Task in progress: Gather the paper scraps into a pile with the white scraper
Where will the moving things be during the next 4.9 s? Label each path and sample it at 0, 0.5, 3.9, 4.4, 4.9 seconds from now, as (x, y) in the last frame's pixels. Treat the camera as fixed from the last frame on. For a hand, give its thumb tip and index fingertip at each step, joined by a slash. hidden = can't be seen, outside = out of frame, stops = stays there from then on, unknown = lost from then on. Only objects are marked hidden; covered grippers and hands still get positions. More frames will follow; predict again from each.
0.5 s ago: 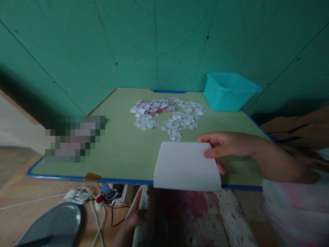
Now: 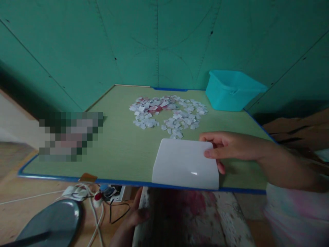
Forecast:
white plastic scraper: (186, 163) (207, 109) (198, 115) (194, 124) (193, 122)
left hand: (148, 215)/(147, 187) (148, 210)/(146, 180) unknown
right hand: (204, 156)/(205, 155) (219, 107)/(223, 109) (211, 111)/(214, 113) (205, 116)/(208, 118) (207, 115)/(209, 116)

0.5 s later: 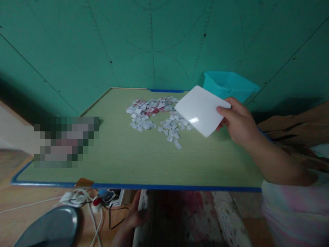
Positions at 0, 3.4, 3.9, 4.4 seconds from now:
white plastic scraper: (203, 110) (193, 116) (190, 125) (189, 123)
right hand: (214, 108)/(218, 109) (206, 112)/(209, 113) (201, 117)/(204, 119) (202, 116)/(204, 117)

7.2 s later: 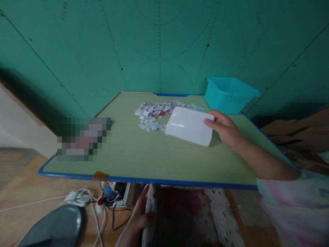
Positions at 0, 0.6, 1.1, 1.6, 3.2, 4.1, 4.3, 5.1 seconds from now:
white plastic scraper: (190, 126) (185, 136) (184, 150) (184, 158) (196, 125) (189, 131) (189, 140) (189, 138)
left hand: (151, 214)/(152, 185) (149, 212)/(150, 185) (144, 210)/(135, 179) unknown
right hand: (202, 121)/(204, 121) (197, 129)/(198, 128) (194, 139)/(195, 138) (196, 150)/(199, 149) (208, 116)/(209, 118) (202, 122)/(202, 123) (198, 128)/(199, 129) (199, 126)/(200, 127)

